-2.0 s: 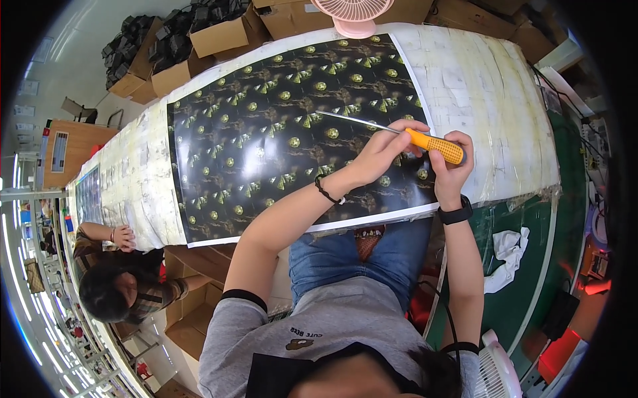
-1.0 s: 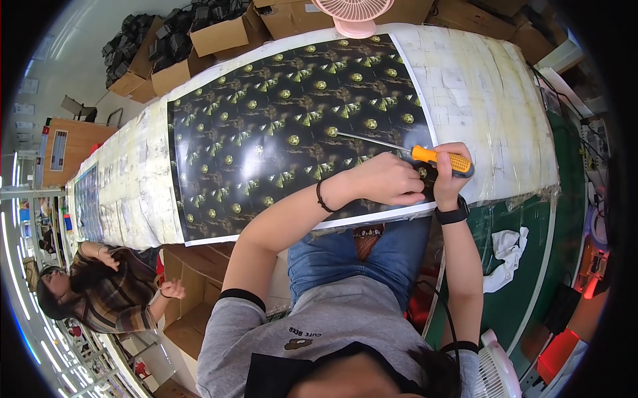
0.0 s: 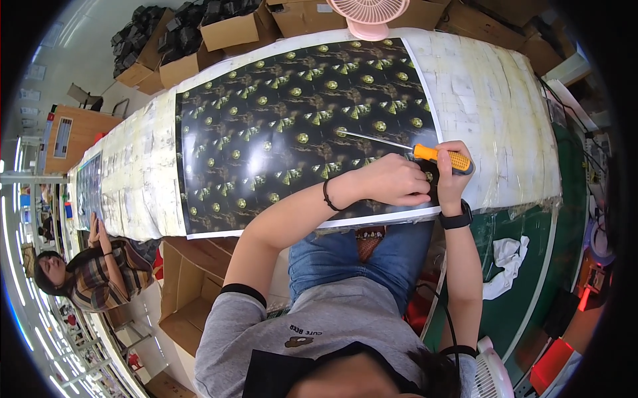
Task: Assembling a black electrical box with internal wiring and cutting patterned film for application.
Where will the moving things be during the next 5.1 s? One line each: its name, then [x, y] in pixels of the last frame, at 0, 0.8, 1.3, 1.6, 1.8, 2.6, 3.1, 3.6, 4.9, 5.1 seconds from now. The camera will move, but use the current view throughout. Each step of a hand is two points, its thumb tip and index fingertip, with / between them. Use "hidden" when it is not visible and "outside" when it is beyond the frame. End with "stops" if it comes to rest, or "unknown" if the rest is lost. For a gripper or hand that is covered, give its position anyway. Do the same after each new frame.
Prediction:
orange-handled screwdriver: [417, 150] [399, 134] [397, 133] [398, 133] [398, 135] [399, 134] [400, 135] [397, 133] [391, 135] [390, 135]
right hand: [440, 148]/[440, 149] [418, 143]/[417, 133] stops

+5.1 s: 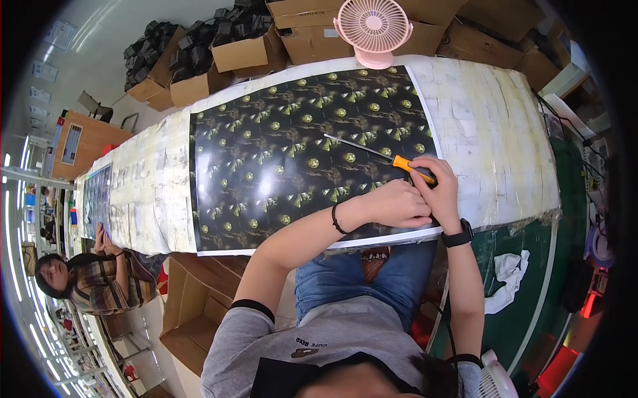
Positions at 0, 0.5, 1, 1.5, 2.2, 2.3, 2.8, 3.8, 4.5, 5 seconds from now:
orange-handled screwdriver: [397, 160] [396, 162] [397, 162] [397, 162] [398, 162] [398, 162] [399, 161] [419, 163] [464, 172] [474, 174]
left hand: [425, 220]/[414, 213] [293, 98]/[277, 88] [301, 104]/[295, 91] [288, 93]/[300, 88] [241, 121]/[236, 111] [222, 140]/[213, 128] [267, 190]/[247, 168] [145, 260]/[142, 250] [158, 304]/[151, 295] [151, 282]/[148, 269]
right hand: [416, 173]/[417, 165] [416, 171]/[417, 164] [418, 172]/[418, 164] [418, 172]/[418, 164] [419, 170]/[419, 164] [418, 169]/[419, 163] [420, 168]/[420, 161] [435, 176]/[436, 159] [467, 170]/[470, 160] [487, 167]/[488, 156]

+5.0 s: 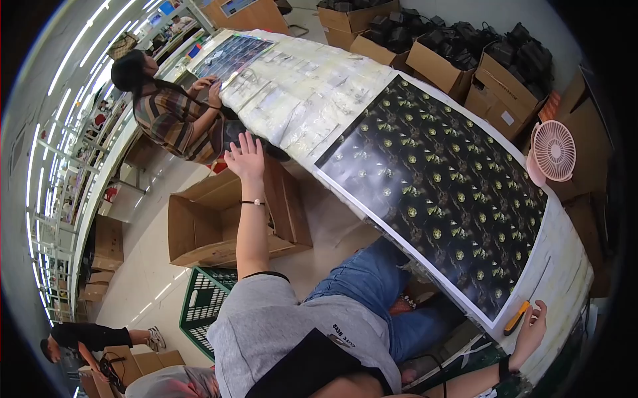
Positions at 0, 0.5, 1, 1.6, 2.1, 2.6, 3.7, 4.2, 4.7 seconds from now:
blue and orange tape dispenser: [220, 41] [220, 41] [220, 41] [220, 41] [313, 84] [398, 106] [375, 162] [382, 171] [408, 183]
left hand: [227, 152]/[233, 140] [257, 146]/[257, 133] [254, 146]/[246, 139] [286, 115]/[277, 100] [304, 90]/[297, 74] [386, 124]/[376, 98] [357, 170]/[355, 150] [365, 178]/[360, 155] [380, 194]/[379, 164]
right hand: [532, 309]/[538, 303] [534, 315]/[538, 309] [531, 313]/[536, 305] [529, 315]/[535, 307] [524, 309]/[529, 301] [484, 265]/[492, 250] outside outside outside

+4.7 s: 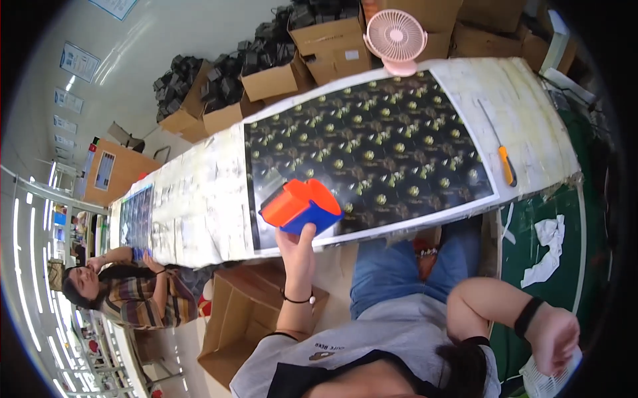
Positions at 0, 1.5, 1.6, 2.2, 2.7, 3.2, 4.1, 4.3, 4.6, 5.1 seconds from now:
blue and orange tape dispenser: [301, 207] [298, 147] [296, 141] [269, 217] [250, 215] [254, 208] [242, 198] [242, 202] [244, 208] [244, 209]
left hand: [308, 222]/[288, 201] [301, 126]/[303, 127] [297, 120]/[299, 120] [249, 95]/[247, 94] [249, 105]/[248, 104] [255, 114]/[255, 112] [224, 142]/[225, 138] [223, 172]/[228, 167] [248, 143]/[250, 131] [271, 133]/[258, 120]

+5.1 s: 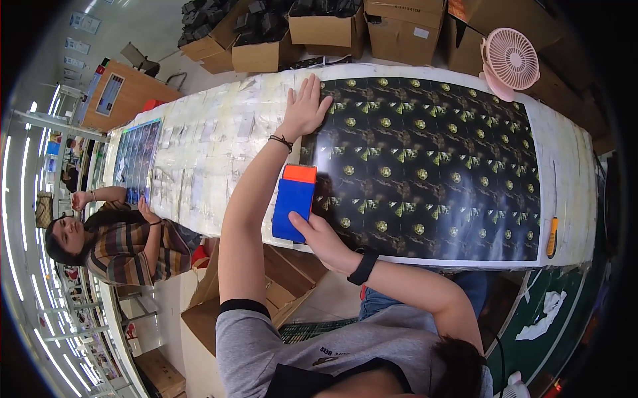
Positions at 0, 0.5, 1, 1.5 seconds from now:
blue and orange tape dispenser: [294, 202] [295, 202] [290, 236] [289, 269]
left hand: [330, 99]/[315, 78] [325, 115]/[313, 91] [319, 125]/[309, 100] [319, 155]/[309, 126]
right hand: [292, 213]/[282, 221] [293, 211]/[284, 219] [286, 249]/[279, 252] [284, 285]/[285, 288]

